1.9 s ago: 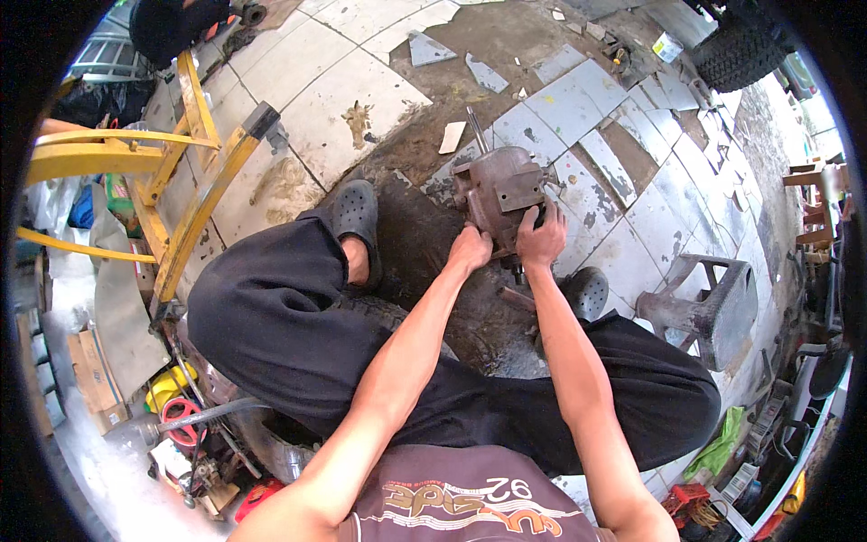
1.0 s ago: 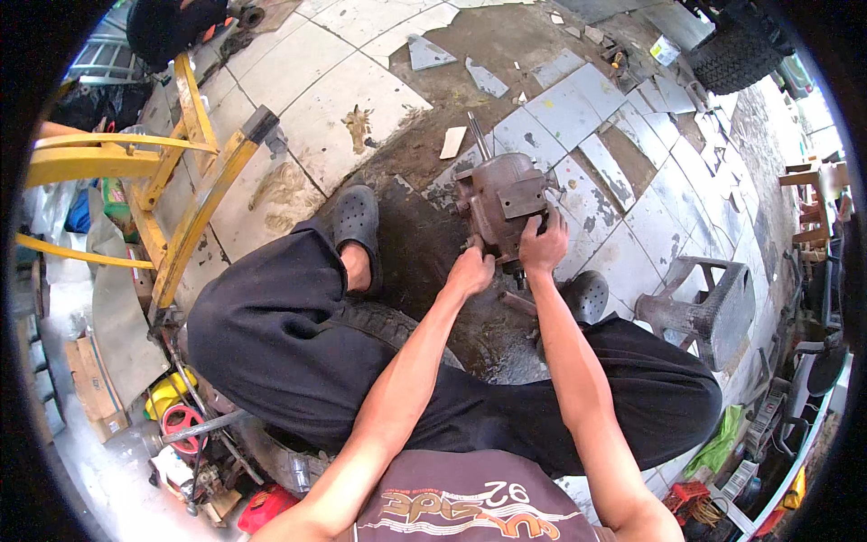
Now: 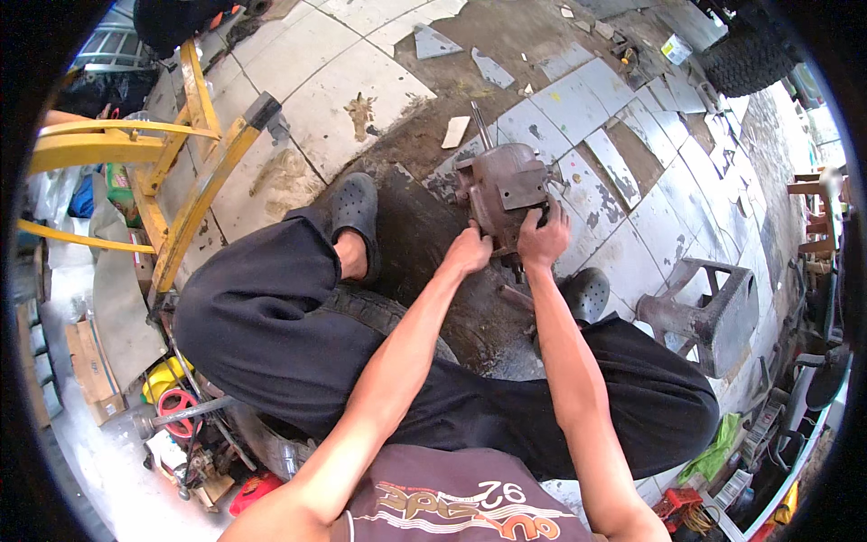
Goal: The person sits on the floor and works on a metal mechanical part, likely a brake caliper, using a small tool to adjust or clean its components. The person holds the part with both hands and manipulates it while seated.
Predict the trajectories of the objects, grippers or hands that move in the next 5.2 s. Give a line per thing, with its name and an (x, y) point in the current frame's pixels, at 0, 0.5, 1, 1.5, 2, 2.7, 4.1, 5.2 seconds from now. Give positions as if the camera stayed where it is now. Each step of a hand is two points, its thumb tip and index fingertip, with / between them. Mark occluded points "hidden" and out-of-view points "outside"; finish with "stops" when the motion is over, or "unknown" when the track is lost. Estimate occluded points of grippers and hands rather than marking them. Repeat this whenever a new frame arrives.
small thin metal tool: (474, 225) (474, 225) (473, 234) (477, 235) (474, 235) (421, 213) (474, 221) (468, 219)
left hand: (486, 239)/(478, 229) (488, 237)/(476, 230) (487, 244)/(474, 226) (489, 248)/(472, 229) (485, 240)/(474, 223) (427, 213)/(433, 215) (477, 242)/(474, 235) (473, 230)/(468, 222)

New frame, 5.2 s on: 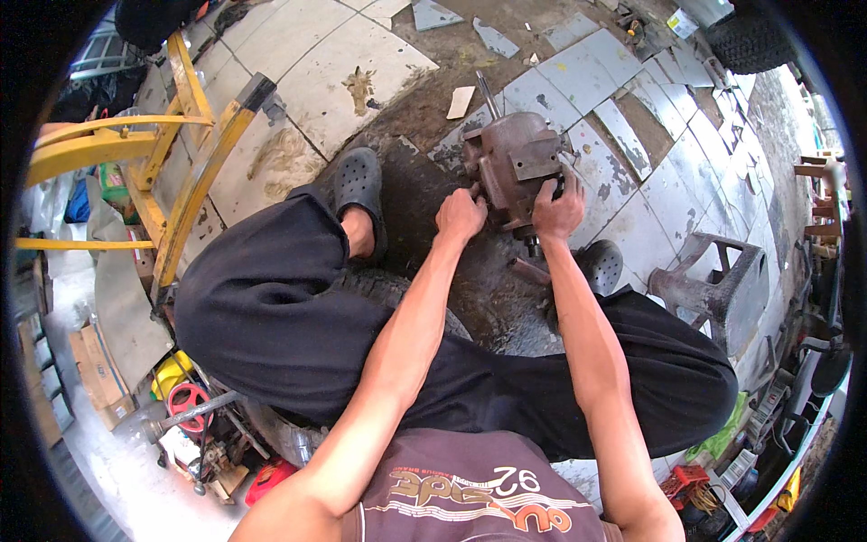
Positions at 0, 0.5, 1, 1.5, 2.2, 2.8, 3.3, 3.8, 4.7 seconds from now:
small thin metal tool: (475, 190) (485, 207) (482, 210) (479, 212) (471, 207) (471, 198) (471, 201) (476, 206) (474, 195)
left hand: (481, 201)/(475, 194) (480, 214)/(484, 208) (481, 200)/(475, 200) (476, 221)/(478, 222) (471, 210)/(465, 205) (478, 196)/(470, 199) (478, 197)/(472, 201) (481, 205)/(475, 208) (478, 192)/(472, 191)
right hand: (553, 180)/(566, 165) (551, 180)/(565, 166) (552, 174)/(565, 162) (486, 243)/(490, 227) (510, 221)/(514, 208) (546, 165)/(567, 163) stops

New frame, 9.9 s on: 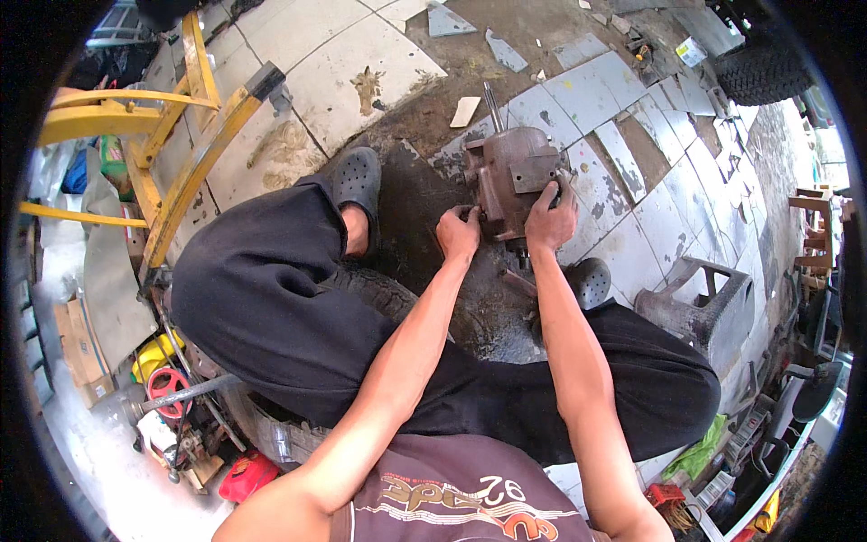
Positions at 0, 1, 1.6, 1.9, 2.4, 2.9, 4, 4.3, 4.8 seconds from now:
left hand: (476, 208)/(470, 208) (480, 219)/(476, 209) (485, 218)/(478, 213) (489, 241)/(473, 200) (491, 224)/(473, 196) (490, 223)/(472, 199) (489, 229)/(467, 207) stops

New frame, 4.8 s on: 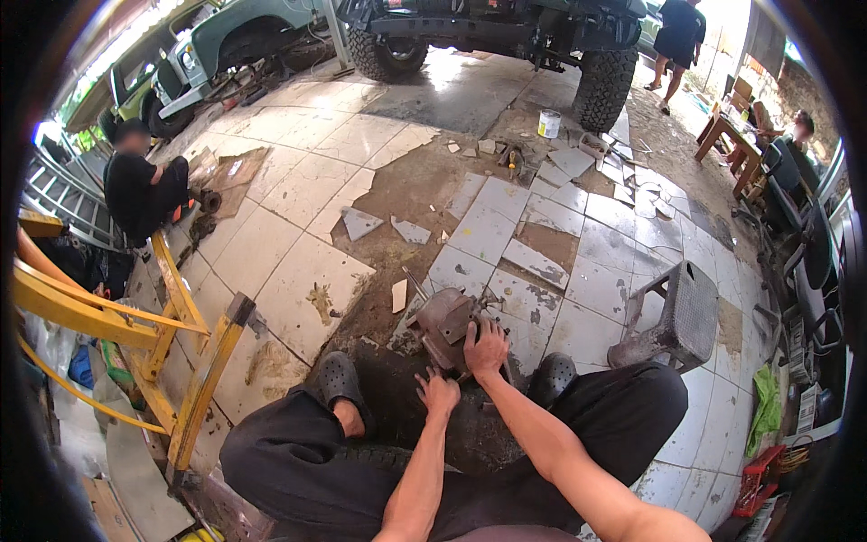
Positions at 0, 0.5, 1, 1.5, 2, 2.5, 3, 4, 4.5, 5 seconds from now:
left hand: (452, 381)/(434, 365) (448, 374)/(433, 360) (445, 369)/(429, 355) (448, 369)/(431, 357) (447, 373)/(433, 365) (445, 368)/(431, 359) (440, 366)/(428, 358) (447, 371)/(430, 354) stops
right hand: (474, 322)/(481, 314) (474, 321)/(481, 313) (465, 321)/(478, 312) (454, 332)/(479, 309) stops

